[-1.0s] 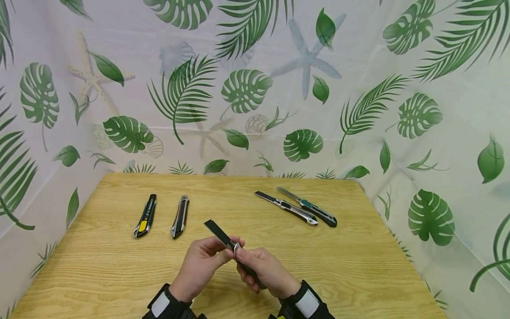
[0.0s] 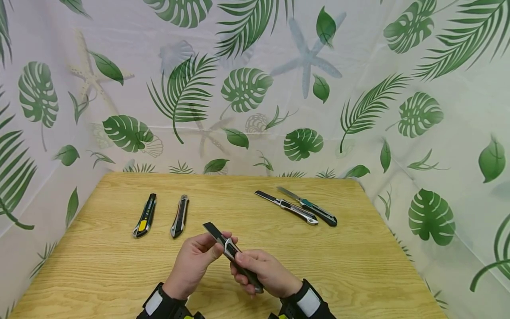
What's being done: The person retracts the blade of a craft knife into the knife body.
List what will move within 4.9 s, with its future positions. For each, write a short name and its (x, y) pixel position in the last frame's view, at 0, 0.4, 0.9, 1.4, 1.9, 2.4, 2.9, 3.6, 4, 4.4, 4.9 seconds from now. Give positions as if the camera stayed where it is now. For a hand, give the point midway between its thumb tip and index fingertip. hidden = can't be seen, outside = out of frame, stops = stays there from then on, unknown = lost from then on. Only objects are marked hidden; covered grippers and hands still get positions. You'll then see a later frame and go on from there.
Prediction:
black and silver craft knife: (235, 257) (234, 259) (231, 263) (231, 264) (231, 264) (228, 261) (220, 255) (229, 238) (230, 234) (230, 233) (220, 213)
left hand: (238, 231) (235, 230) (230, 229) (228, 227) (229, 228) (226, 225) (218, 220) (235, 231) (245, 240) (244, 237) (233, 221)
right hand: (245, 255) (241, 255) (237, 257) (238, 259) (237, 258) (236, 257) (236, 255) (241, 245) (244, 245) (244, 246) (248, 241)

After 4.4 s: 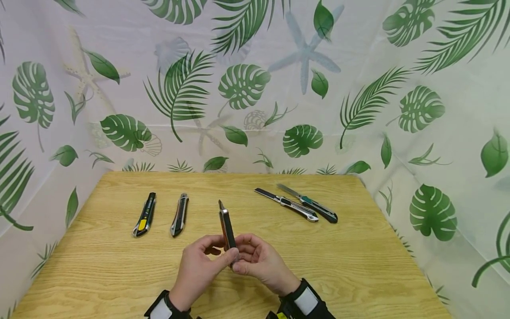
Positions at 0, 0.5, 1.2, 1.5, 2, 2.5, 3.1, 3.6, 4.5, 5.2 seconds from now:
black and silver craft knife: (228, 232) (219, 212) (215, 206) stops
black and silver craft knife: (289, 205) (289, 205) (289, 205) (289, 205) (289, 205) (289, 205) (289, 205) (289, 205) (288, 204) (270, 199)
left hand: (243, 235) (232, 219) (228, 213) (228, 214) (228, 214) (235, 215) (241, 232) stops
right hand: (243, 244) (248, 239) (248, 240) (248, 240) (248, 240) (249, 240) (273, 221) (301, 202) (304, 204) (289, 207)

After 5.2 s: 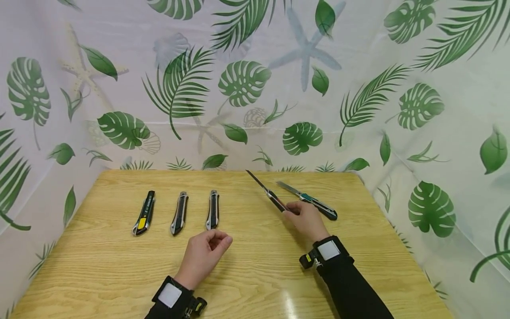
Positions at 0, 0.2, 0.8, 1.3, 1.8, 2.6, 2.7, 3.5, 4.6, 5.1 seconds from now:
black and silver craft knife: (272, 197) (259, 201) (221, 227) (219, 230) (224, 237) (227, 242) (229, 243) (236, 249) stops
left hand: (241, 231) (240, 229) (233, 220) (225, 215) (231, 219) (235, 223) (236, 224) (246, 233) (244, 233) (242, 230)
right hand: (289, 205) (276, 210) (246, 234) (244, 238) (238, 247) (239, 250) (241, 248) (249, 249) stops

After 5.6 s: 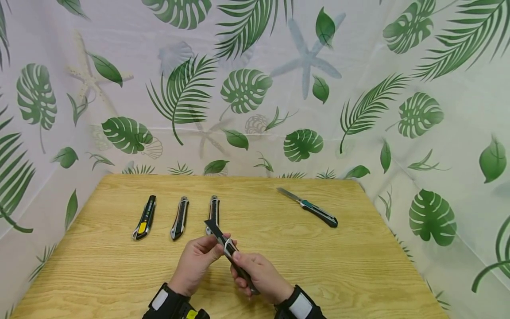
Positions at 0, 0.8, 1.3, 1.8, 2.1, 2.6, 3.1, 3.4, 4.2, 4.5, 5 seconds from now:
black and silver craft knife: (233, 255) (232, 259) (232, 262) (230, 263) (231, 263) (230, 263) (218, 257) (222, 248) (241, 226) (243, 215) (241, 214)
left hand: (238, 232) (235, 230) (232, 229) (231, 227) (231, 227) (230, 227) (220, 221) (228, 226) (253, 227) (254, 217) (252, 217)
right hand: (244, 257) (241, 258) (238, 257) (238, 262) (239, 262) (238, 262) (232, 258) (235, 251) (245, 248) (249, 252) (248, 255)

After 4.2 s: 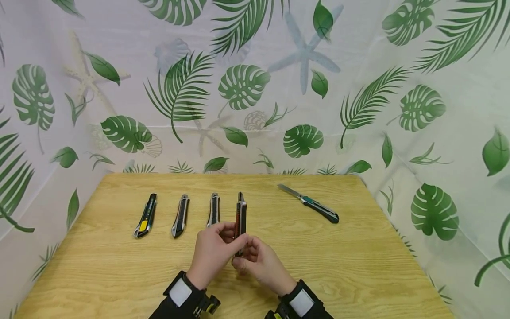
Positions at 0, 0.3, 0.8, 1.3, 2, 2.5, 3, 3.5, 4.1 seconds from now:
black and silver craft knife: (241, 223) (243, 212) stops
left hand: (252, 224) (254, 214) (252, 214) (252, 212) (252, 212) (237, 223) stops
right hand: (245, 245) (249, 249) (248, 252) (247, 253) (246, 253) (247, 252) (292, 204) (321, 186) (319, 195)

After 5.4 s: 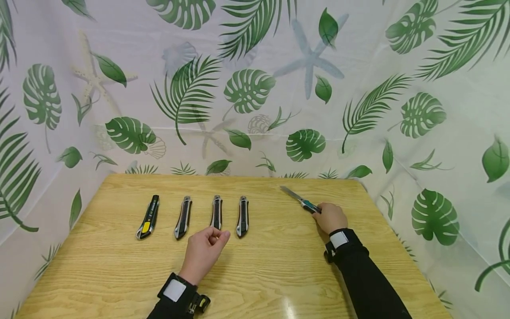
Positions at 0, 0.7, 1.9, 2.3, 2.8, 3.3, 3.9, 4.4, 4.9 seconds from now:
teal and black craft knife: (311, 207) (258, 209) (230, 245) (233, 249) (237, 252) stops
right hand: (317, 207) (270, 214) (240, 254) (241, 250) stops

